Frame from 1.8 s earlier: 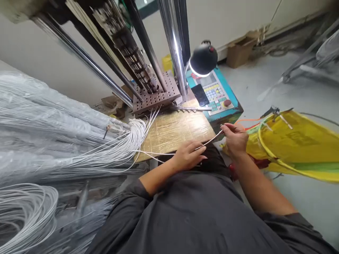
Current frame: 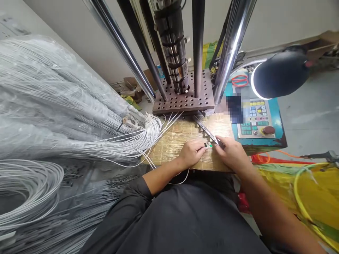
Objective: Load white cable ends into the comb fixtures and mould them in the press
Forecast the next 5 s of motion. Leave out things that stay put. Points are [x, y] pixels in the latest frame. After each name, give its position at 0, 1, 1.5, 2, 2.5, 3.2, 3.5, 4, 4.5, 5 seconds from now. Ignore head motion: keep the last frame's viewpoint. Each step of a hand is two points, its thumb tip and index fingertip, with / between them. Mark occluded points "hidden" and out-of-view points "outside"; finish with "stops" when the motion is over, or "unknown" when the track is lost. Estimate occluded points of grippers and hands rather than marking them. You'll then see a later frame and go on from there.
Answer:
left hand: [208, 148]/[205, 151] [207, 146]/[204, 149] [206, 147]/[205, 148] [206, 147]/[203, 149] [206, 145]/[203, 148] [205, 143]/[199, 147] [207, 144]/[201, 148] [207, 142]/[202, 145] [206, 144]/[201, 142] [193, 129]/[190, 134]
right hand: [216, 144]/[213, 138] [216, 144]/[213, 137] [216, 144]/[213, 136] [216, 144]/[213, 136] [216, 144]/[213, 137] [212, 147]/[212, 137] [212, 147]/[212, 138] [213, 147]/[212, 139] [212, 148]/[215, 138] [219, 144]/[220, 135]

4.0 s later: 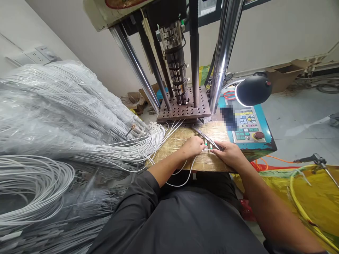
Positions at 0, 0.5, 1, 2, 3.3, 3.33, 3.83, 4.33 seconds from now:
left hand: [207, 146]/[202, 149] [206, 147]/[201, 145] [194, 134]/[192, 139] [188, 129]/[187, 134] [188, 133]/[187, 135] [188, 133]/[186, 135] [189, 132]/[188, 135] [189, 130]/[188, 134]
right hand: [212, 150]/[211, 143] [212, 150]/[213, 142] [217, 146]/[218, 139] [219, 145]/[219, 140] [223, 149]/[218, 142] [223, 150]/[217, 142] [221, 149]/[216, 144] [220, 146]/[217, 141]

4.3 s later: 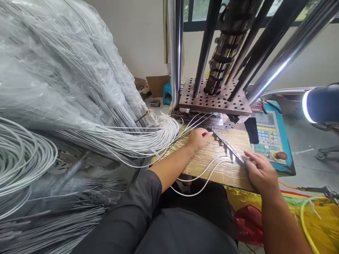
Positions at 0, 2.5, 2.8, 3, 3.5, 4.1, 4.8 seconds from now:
metal comb fixture bar: [230, 150] [238, 150] stops
metal comb fixture bar: hidden hidden [223, 116] [232, 133] [237, 141] [241, 142] [241, 142]
pair of white cables: [188, 129] [190, 132] [193, 138] [192, 147] [197, 159] [202, 171] [202, 179]
left hand: [211, 133]/[209, 138] [205, 122]/[204, 125] [208, 129]/[203, 135] [208, 137]/[202, 145] [211, 155]/[208, 165] [219, 165]/[215, 171] [216, 172]/[211, 177]

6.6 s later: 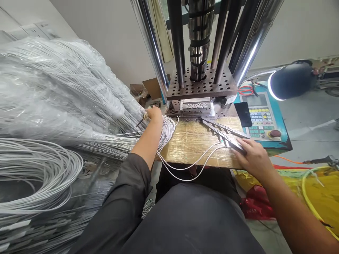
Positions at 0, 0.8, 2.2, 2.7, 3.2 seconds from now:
pair of white cables: [192, 173] [196, 169] hidden [191, 145] [192, 143]
left hand: [161, 101]/[161, 101] [222, 142]/[222, 135] unknown
right hand: [236, 151]/[235, 140] [227, 145]/[226, 140] unknown

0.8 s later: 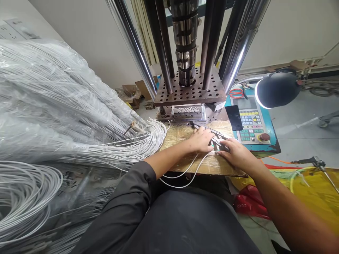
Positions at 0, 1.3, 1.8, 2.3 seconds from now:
pair of white cables: [188, 176] hidden [181, 144] [180, 143]

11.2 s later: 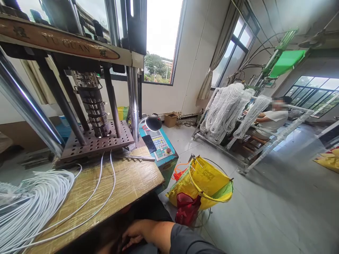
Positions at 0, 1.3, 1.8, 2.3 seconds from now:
right hand: [114, 245]/[111, 247] [112, 244]/[111, 248] [113, 236]/[114, 240] [156, 225]/[149, 221]

